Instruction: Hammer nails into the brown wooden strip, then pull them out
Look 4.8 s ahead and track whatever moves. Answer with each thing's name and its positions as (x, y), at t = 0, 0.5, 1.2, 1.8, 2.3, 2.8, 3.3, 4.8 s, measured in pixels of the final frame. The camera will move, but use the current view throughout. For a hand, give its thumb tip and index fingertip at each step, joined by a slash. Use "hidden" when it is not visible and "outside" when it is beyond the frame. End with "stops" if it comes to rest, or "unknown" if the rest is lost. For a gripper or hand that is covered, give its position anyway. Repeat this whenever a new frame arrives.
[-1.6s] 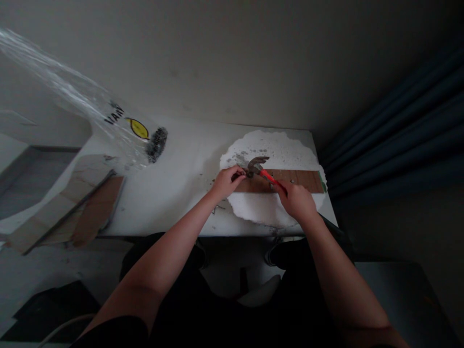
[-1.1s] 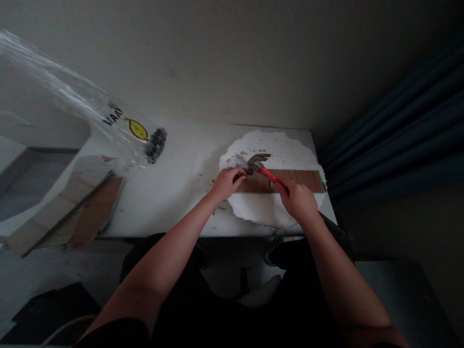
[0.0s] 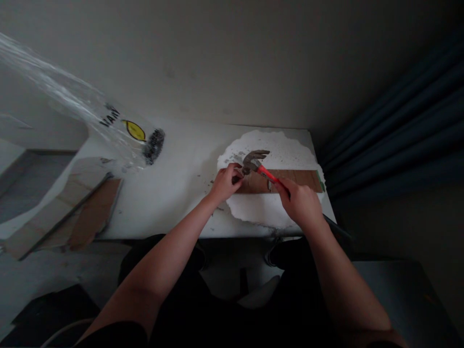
left hand: (243, 180)/(242, 168) (241, 182)/(242, 170) (233, 177)/(238, 170) (225, 175)/(232, 168) (205, 170)/(207, 165) (213, 204)/(213, 201) (215, 205)/(219, 201) (245, 178)/(245, 175)

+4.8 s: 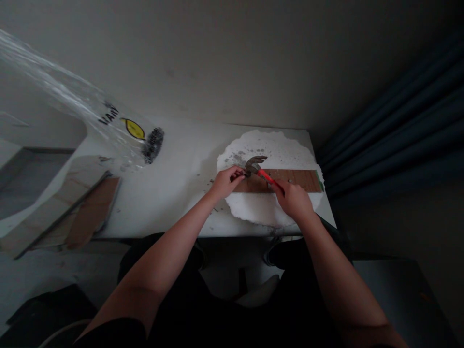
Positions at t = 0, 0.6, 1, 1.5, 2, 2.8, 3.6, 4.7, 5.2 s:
left hand: (244, 177)/(244, 175) (245, 178)/(246, 175) (245, 179)/(243, 178) (245, 180)/(241, 168) (244, 180)/(242, 168) (235, 178)/(234, 162) (232, 176)/(235, 172) (219, 192)/(217, 192) (213, 173)/(210, 174)

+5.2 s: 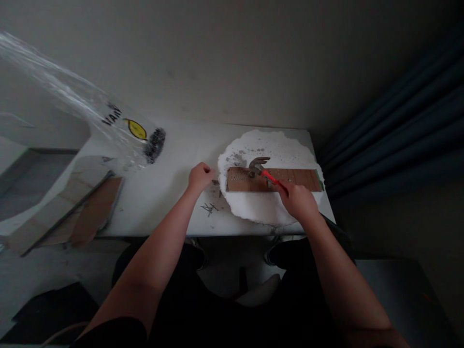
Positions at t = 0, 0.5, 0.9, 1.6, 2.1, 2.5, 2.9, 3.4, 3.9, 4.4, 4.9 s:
small metal nail: (214, 171) (246, 173) stops
left hand: (214, 172)/(211, 173) (244, 176)/(245, 173) (245, 176)/(247, 174) (247, 176)/(248, 174) (246, 177)/(247, 174) (247, 176)/(247, 174) (246, 177)/(244, 172) stops
right hand: (277, 186)/(278, 186) (279, 184)/(279, 185) (279, 184)/(278, 184) (279, 184)/(278, 184) (283, 179)/(282, 176) (284, 180)/(283, 177) (280, 182)/(279, 179) stops

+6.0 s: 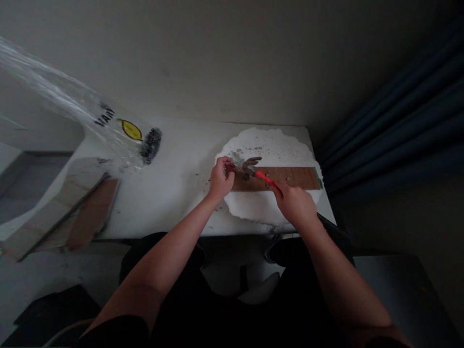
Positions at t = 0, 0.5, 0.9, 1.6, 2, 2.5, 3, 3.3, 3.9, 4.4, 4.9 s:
claw hammer with red and black handle: (272, 183) (275, 178) (283, 172) (287, 172) (282, 176) (280, 179) (288, 182) (288, 182) (278, 175) (286, 168) (281, 171)
left hand: (229, 173)/(232, 161) (228, 172)/(231, 161) (225, 167)/(234, 161) (254, 198)/(248, 181) (246, 184)/(238, 173) (236, 173)/(229, 164) (229, 161)/(226, 155) (229, 163)/(227, 158) (246, 177)/(244, 170) (232, 168)/(231, 162) (224, 166)/(225, 159)
right hand: (275, 188)/(276, 185) (275, 185)/(276, 180) (284, 177)/(284, 174) (287, 176)/(286, 173) (279, 180)/(279, 173) (280, 177)/(282, 173) (250, 177)/(248, 176) (247, 178)/(245, 173) (275, 179)/(274, 174) (280, 170)/(282, 168) (269, 171)/(268, 166)

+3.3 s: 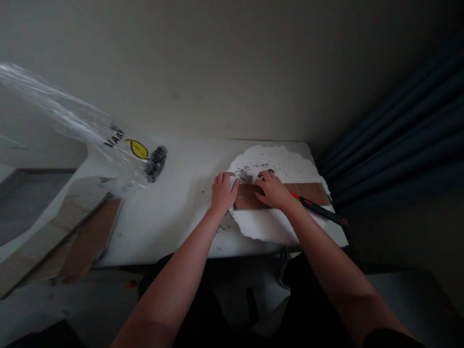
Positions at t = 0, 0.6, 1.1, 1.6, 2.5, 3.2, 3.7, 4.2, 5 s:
claw hammer with red and black handle: (298, 198) (287, 191) (294, 184) (291, 188) (298, 194) stops
left hand: (238, 181)/(235, 175) (256, 194)/(253, 187) (241, 185)/(239, 179) (232, 183)/(233, 176) (233, 183)/(228, 174) stops
right hand: (256, 195)/(253, 189) (283, 194)/(282, 190) (288, 186)/(290, 184) (278, 188)/(276, 182) (256, 196)/(255, 196) (256, 197)/(256, 197) (259, 198)/(257, 198) (256, 199)/(256, 198) (254, 200)/(254, 197)

